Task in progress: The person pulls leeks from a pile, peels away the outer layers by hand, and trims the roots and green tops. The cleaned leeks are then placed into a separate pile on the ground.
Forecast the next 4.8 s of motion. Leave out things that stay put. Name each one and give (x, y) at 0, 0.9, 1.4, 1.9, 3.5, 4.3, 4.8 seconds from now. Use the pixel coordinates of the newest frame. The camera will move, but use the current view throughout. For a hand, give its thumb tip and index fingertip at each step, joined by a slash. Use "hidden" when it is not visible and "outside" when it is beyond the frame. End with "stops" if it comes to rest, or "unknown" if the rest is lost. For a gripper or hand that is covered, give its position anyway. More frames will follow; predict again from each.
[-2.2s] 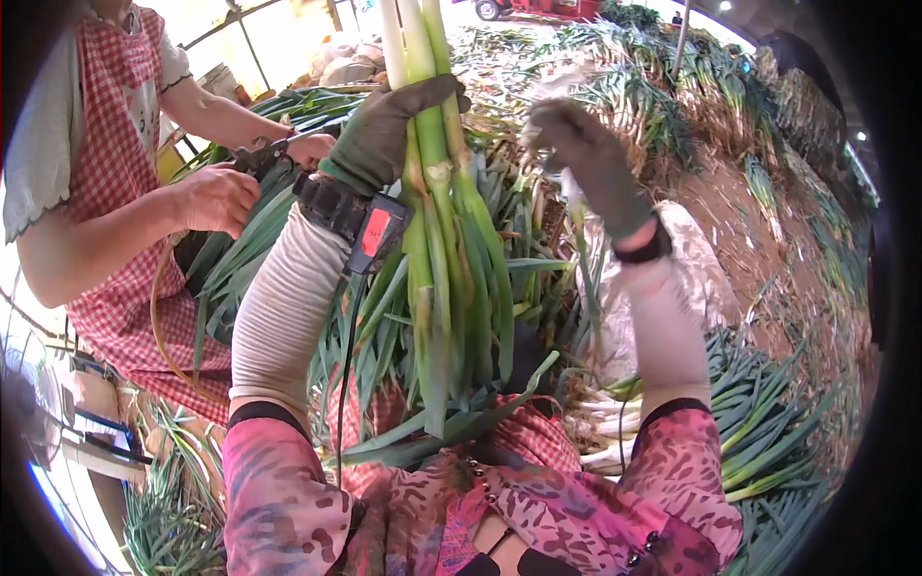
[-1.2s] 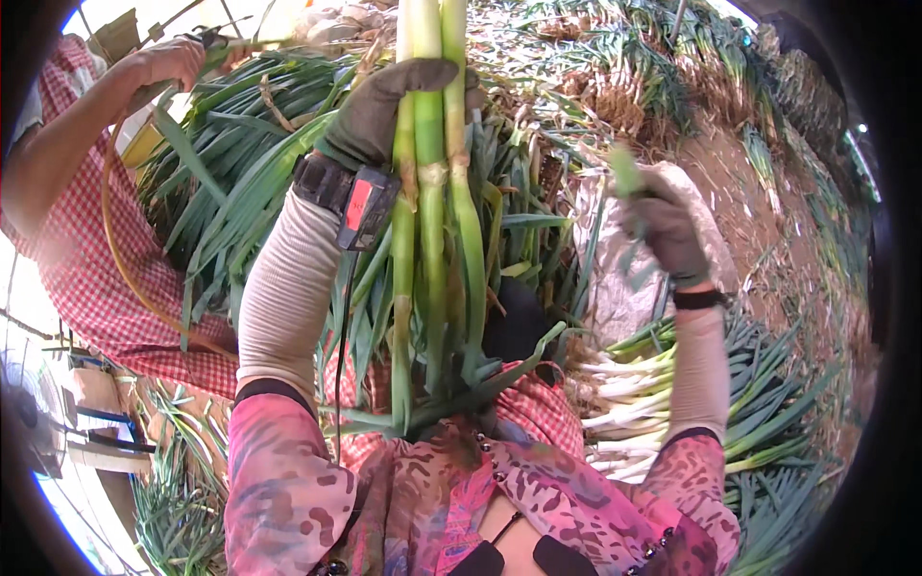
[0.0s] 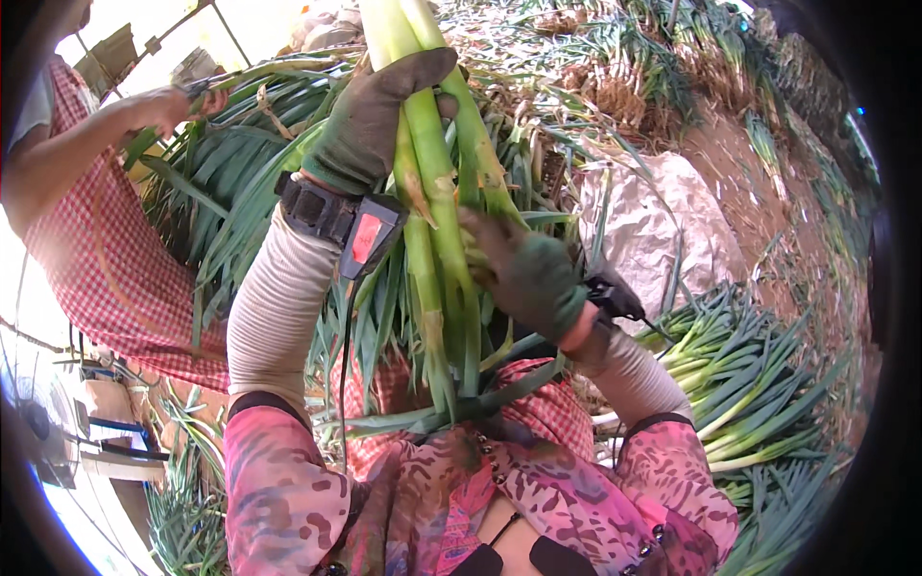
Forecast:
bunch of thick green leeks: (439, 187) (378, 151) (416, 153) (411, 164) (408, 176) (427, 173) (426, 178)
left hand: (435, 80)/(448, 67) (341, 73)/(350, 57) (400, 79)/(411, 68) (388, 85)/(397, 69) (406, 116)/(422, 112) (414, 100)/(436, 101) (406, 107)/(440, 100)
right hand: (478, 267)/(471, 215) (614, 439)/(612, 429) (575, 122)/(581, 113) (498, 303)/(498, 270) (607, 170)/(594, 151) (485, 229)/(479, 218) (554, 122)/(544, 114)

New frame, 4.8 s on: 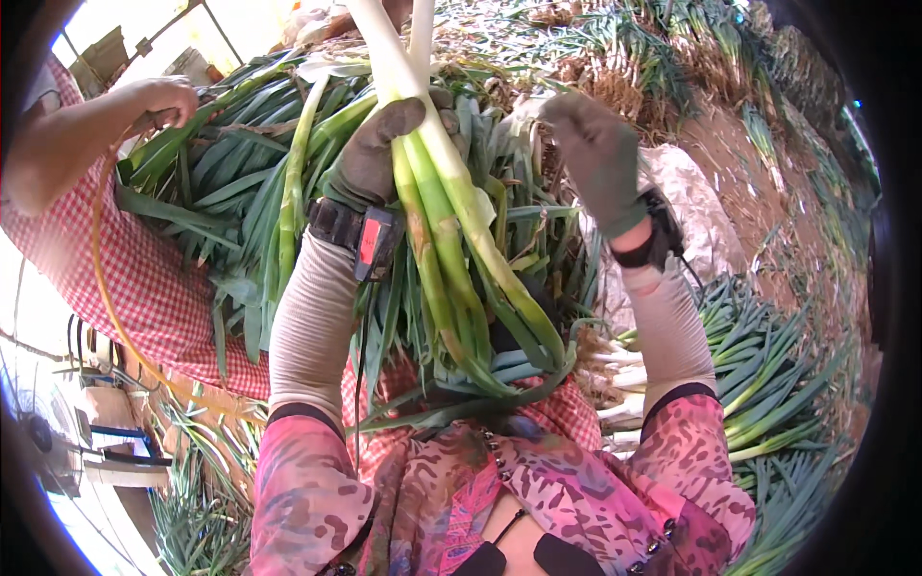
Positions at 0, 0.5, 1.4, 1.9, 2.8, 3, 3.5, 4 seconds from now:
bunch of thick green leeks: (428, 180) (437, 176) (599, 186) (867, 317) (716, 475) (713, 408) hidden hidden
bunch of three white-stemmed leeks: hidden hidden hidden hidden hidden (359, 133) (349, 124) (338, 119)
left hand: (406, 106)/(441, 97) (421, 90)/(440, 101) (622, 119)/(643, 115) (447, 80)/(466, 58) (404, 176)/(407, 162) (346, 150)/(328, 131) (343, 153)/(328, 132) (334, 127)/(290, 109)
right hand: (559, 119)/(548, 110) (501, 202)/(485, 182) unknown

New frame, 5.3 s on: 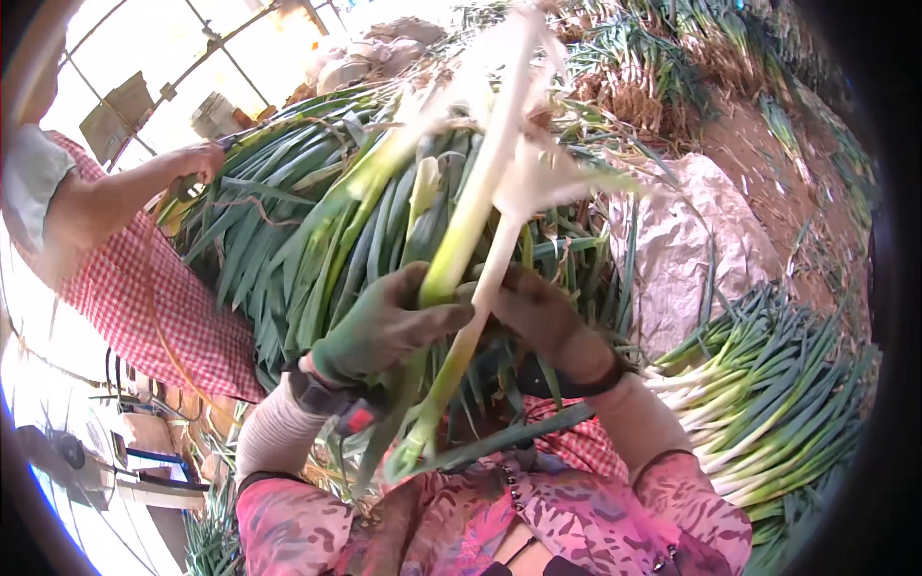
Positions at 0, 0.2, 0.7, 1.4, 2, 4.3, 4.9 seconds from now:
bunch of three white-stemmed leeks: (454, 281) (537, 342) (546, 401) (483, 255) (489, 262) (495, 348) (506, 346)
long leek leaf with pale sheath: hidden hidden hidden (427, 154) (427, 213) (421, 247) (432, 242)
left hand: (457, 311)/(447, 283) (381, 199)/(376, 182) (394, 173)/(368, 155) (468, 290)/(462, 256) (513, 297)/(513, 250) (503, 388)/(507, 340) (511, 385)/(511, 336)
right hand: (489, 306)/(479, 286) (620, 259)/(609, 255) (637, 325)/(624, 326) (529, 223)/(488, 221) (498, 255)/(527, 214) (734, 160)/(719, 152) (621, 249)/(615, 243)

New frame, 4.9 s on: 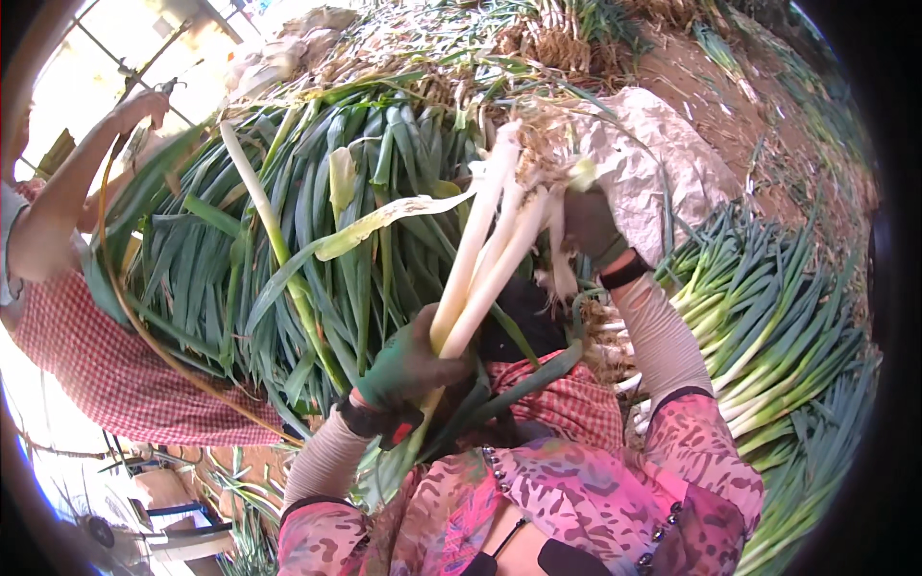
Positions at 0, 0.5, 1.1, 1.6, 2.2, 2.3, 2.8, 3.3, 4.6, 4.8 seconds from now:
bunch of three white-stemmed leeks: (455, 324) (490, 329) (501, 334) (473, 348) (486, 351) (488, 351) (486, 336) (479, 344) (384, 336) (420, 321)
long leek leaf with pale sheath: (353, 235) (361, 238) (384, 247) (495, 167) (458, 216) (491, 236) hidden hidden hidden hidden
left hand: (469, 364)/(458, 312) (496, 366)/(471, 322) (498, 374)/(479, 334) (487, 381)/(466, 336) (492, 380)/(470, 335) (493, 383)/(472, 340) (492, 367)/(471, 325) (485, 375)/(463, 334) (386, 358)/(386, 329) (417, 365)/(422, 324)
right hand: (559, 196)/(552, 190) (535, 207)/(533, 203) (612, 177)/(603, 160) (620, 161)/(614, 158) (601, 170)/(604, 168) (570, 213)/(563, 200) (551, 179)/(553, 164) (547, 243)/(551, 228) (480, 25)/outside (428, 260)/(390, 233)

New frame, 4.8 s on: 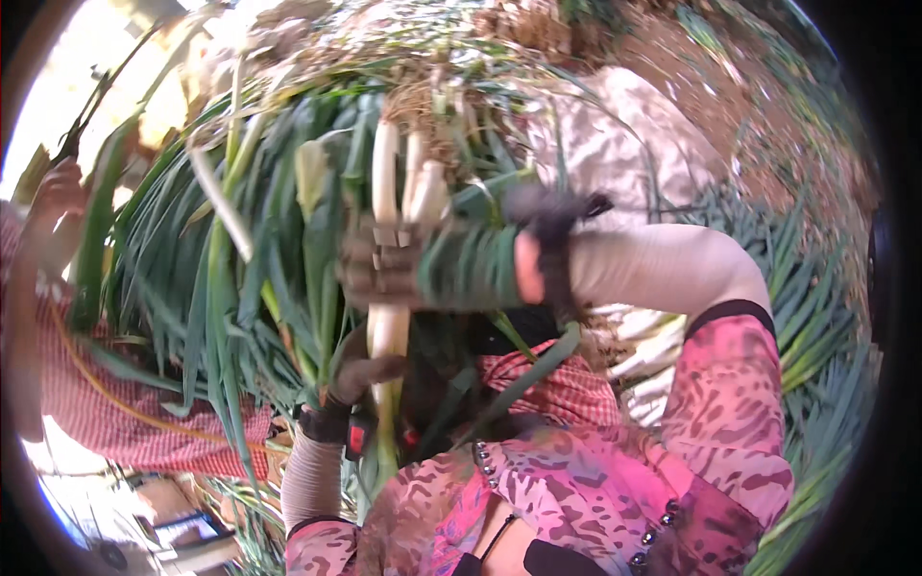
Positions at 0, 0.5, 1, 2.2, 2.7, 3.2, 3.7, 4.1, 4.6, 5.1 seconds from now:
bunch of three white-stemmed leeks: (389, 317) (565, 240) (586, 43) (670, 241) (657, 235) (650, 227) stops
pair of long leeks: hidden hidden hidden hidden hidden (218, 172) (332, 175) (317, 198) (311, 246) (317, 255)
left hand: (396, 362)/(400, 318) (581, 264)/(577, 237) (312, 41)/(322, 24) (385, 217)/(381, 195) (233, 148)/(230, 140) (228, 176)/(217, 179) (319, 206)/(303, 184) (281, 299)/(245, 290) (292, 350)/(275, 354) (226, 392)/(208, 379)
right hand: (400, 251)/(357, 225) (560, 194)/(521, 178) (796, 65)/(795, 35) (647, 245)/(633, 253) (640, 241)/(638, 247) (617, 308)/(621, 309) (408, 190)/(394, 167) (367, 138)/(349, 144) (392, 124)/(377, 137) (427, 141)/(417, 145)

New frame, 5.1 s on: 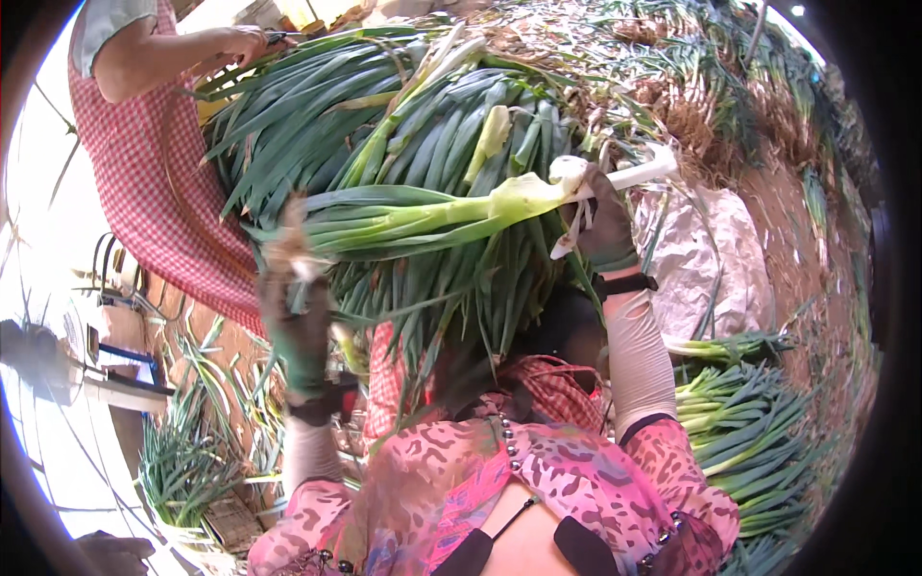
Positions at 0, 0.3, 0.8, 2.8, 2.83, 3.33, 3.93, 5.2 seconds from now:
pair of long leeks: (468, 212) (427, 263) (474, 263) (456, 301) (446, 304) (458, 312) (746, 180) (681, 376)
left hand: (308, 278)/(295, 257) (447, 67)/(446, 63) (467, 285)/(468, 234) (447, 329)/(453, 313) (449, 330)/(454, 315) (463, 333)/(459, 318) (487, 200)/(500, 137) (384, 130)/(384, 119)
right hand: (590, 176)/(577, 172) (500, 237)/(482, 215) (552, 189)/(532, 185) (749, 267)/(744, 270) (736, 295)/(731, 297) (684, 131)/(672, 113) (769, 189)/(766, 161) (671, 362)/(665, 378)

